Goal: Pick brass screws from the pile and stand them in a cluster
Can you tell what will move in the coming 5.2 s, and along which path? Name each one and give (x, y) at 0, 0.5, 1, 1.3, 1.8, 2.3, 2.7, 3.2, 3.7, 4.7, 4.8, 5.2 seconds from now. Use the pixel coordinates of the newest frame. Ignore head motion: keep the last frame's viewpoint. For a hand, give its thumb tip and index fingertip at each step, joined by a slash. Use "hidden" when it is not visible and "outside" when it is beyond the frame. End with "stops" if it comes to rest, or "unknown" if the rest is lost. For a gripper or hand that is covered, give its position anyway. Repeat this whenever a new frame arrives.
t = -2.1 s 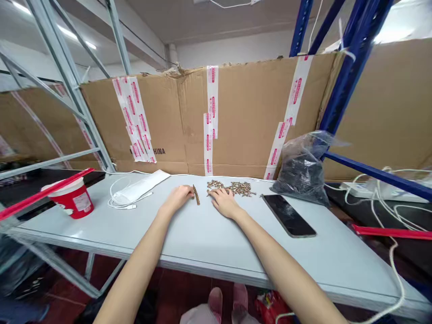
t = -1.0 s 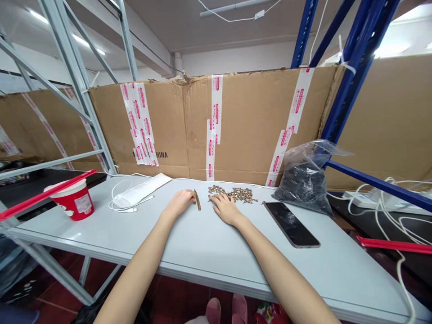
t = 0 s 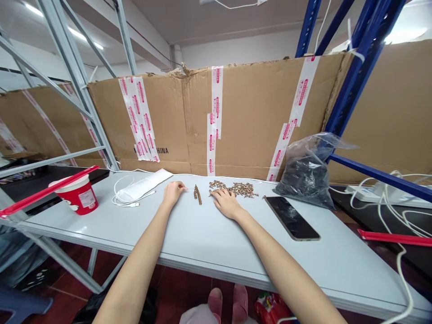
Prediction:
small brass screw: hidden hidden hidden hidden hidden hidden (213, 202) (210, 191) (209, 191) (210, 189) stops
left hand: (187, 188)/(185, 190) (187, 190)/(186, 190) (184, 195)/(185, 192) (185, 194)/(186, 189) (185, 194)/(187, 190) (184, 191)/(185, 181) (194, 188)/(198, 185) (210, 193)/(212, 193) (209, 192)/(207, 194) (204, 193)/(207, 192) stops
right hand: (215, 200)/(211, 194) (215, 200)/(211, 194) (216, 200)/(211, 194) (216, 200)/(211, 193) (215, 200)/(211, 194) (215, 199)/(212, 196) (214, 200)/(214, 202) (210, 193)/(212, 189) (211, 191)/(211, 190) (212, 189)/(220, 187) stops

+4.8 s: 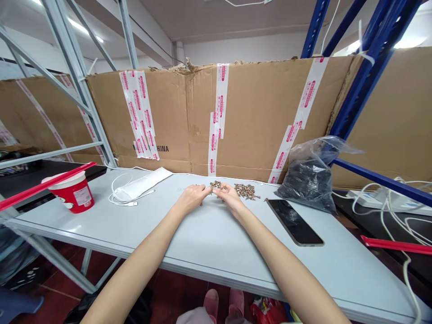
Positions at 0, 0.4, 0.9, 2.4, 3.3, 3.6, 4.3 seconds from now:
small brass screw: (212, 190) (213, 189) (212, 189) (211, 191) (210, 190) (211, 190) (196, 189)
left hand: (205, 194)/(208, 192) (204, 194)/(211, 191) (207, 194)/(209, 192) (211, 195)/(206, 195) (207, 194)/(210, 190) (207, 193)/(209, 192) (195, 187)/(197, 190)
right hand: (214, 191)/(222, 189) (214, 191)/(222, 189) (213, 191)/(222, 189) (213, 191)/(221, 189) (215, 188)/(224, 188) (214, 189)/(222, 189) (223, 198)/(219, 198)

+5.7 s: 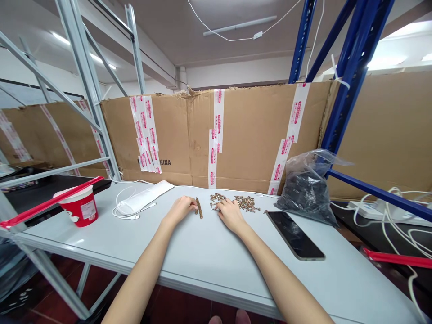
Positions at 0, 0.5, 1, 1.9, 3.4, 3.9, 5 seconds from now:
left hand: (195, 206)/(197, 209) (196, 208)/(197, 211) (197, 208)/(198, 211) (189, 197)/(193, 193) (195, 206)/(197, 209) (196, 206)/(197, 208) (185, 201)/(191, 199)

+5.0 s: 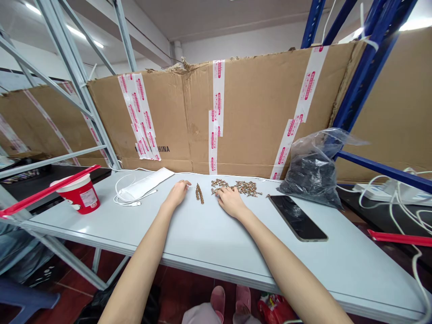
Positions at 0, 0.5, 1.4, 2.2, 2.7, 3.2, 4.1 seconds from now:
left hand: (185, 187)/(192, 185) (190, 190)/(192, 189) (197, 194)/(195, 194) (191, 195)/(193, 192) (192, 195)/(192, 190) (192, 196)/(192, 190) (193, 184)/(194, 181)

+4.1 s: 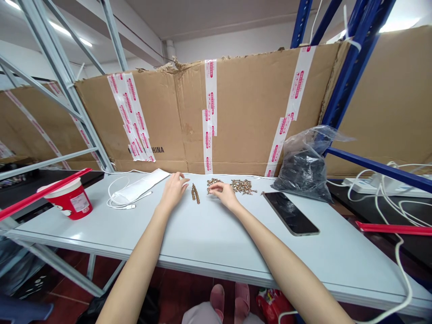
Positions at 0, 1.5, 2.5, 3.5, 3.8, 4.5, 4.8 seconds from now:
left hand: (188, 184)/(190, 181) (184, 193)/(186, 187) (207, 194)/(208, 191) (203, 192)/(204, 193) (204, 193)/(203, 194) (204, 192)/(206, 192) (207, 195)/(204, 192)

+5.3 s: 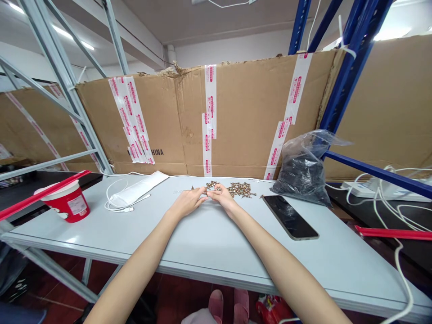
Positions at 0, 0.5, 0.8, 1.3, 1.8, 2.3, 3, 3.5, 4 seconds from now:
small brass screw: (206, 191) (205, 191) (205, 190) (205, 191) (192, 196) (191, 199) (191, 198) hidden hidden
left hand: (206, 197)/(204, 194) (204, 194)/(201, 196) (202, 194)/(205, 192) (199, 193)/(205, 195) (193, 197)/(193, 197) (193, 201)/(193, 203) (192, 200)/(192, 202) (181, 190)/(187, 188) (184, 190)/(186, 191)
right hand: (208, 193)/(215, 189) (208, 192)/(217, 188) (210, 191)/(218, 187) (207, 191)/(212, 190) (210, 191)/(212, 190) (209, 193)/(209, 192) (208, 194)/(207, 195) stops

